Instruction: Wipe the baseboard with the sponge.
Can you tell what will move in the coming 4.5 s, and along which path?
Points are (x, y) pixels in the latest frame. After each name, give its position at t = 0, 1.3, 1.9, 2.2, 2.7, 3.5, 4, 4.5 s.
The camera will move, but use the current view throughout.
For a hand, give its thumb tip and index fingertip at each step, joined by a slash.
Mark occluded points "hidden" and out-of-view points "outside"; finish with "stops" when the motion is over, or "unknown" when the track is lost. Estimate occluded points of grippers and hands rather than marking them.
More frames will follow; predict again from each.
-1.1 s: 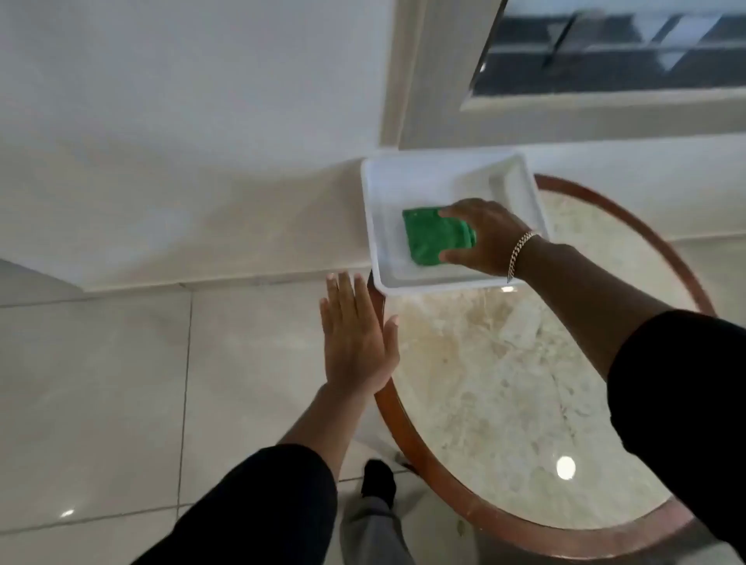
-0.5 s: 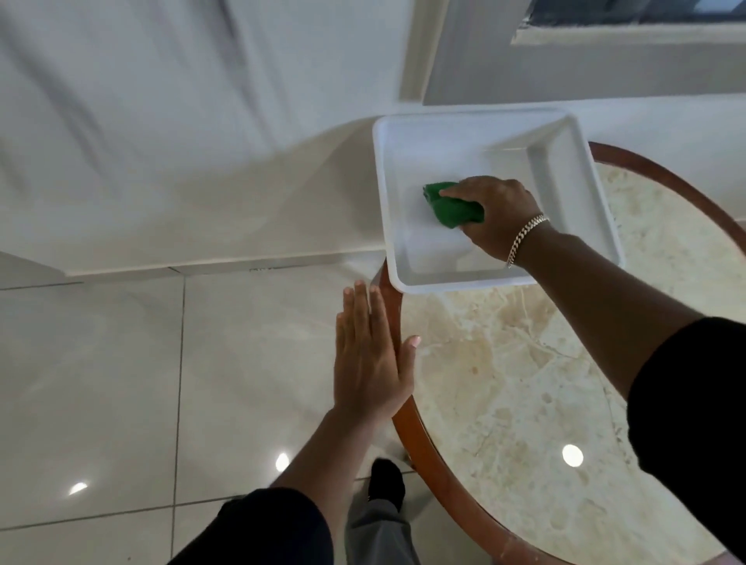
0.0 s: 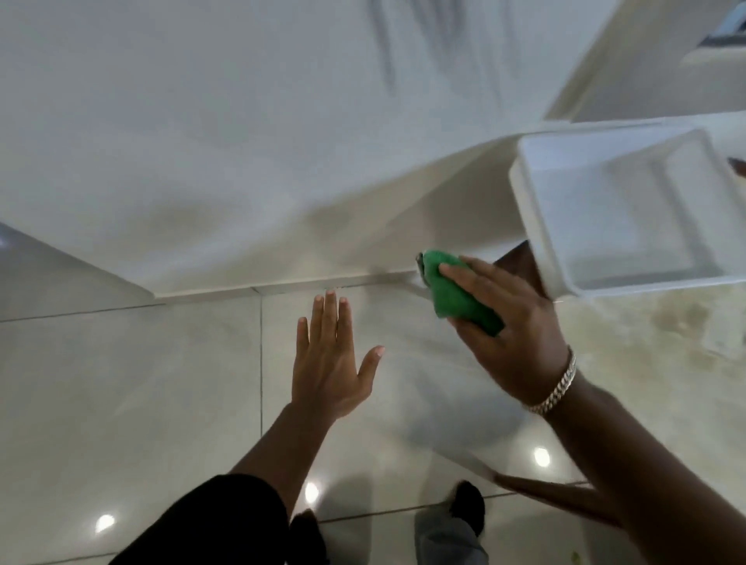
green sponge cloth: (458, 292) (367, 294) (348, 296) (396, 292) (362, 293) (370, 299) (298, 300) (381, 291)
left hand: (379, 347)/(342, 300) (326, 335)/(310, 312) (325, 336)/(309, 312) (317, 342)/(305, 318) (313, 344)/(302, 320) (305, 350)/(294, 326) stops
right hand: (453, 319)/(448, 266) (351, 301)/(357, 291) (335, 308)/(337, 295) (385, 299)/(389, 286) (354, 305)/(351, 290) (352, 305)/(360, 288) (297, 317)/(289, 301) (373, 304)/(374, 286)

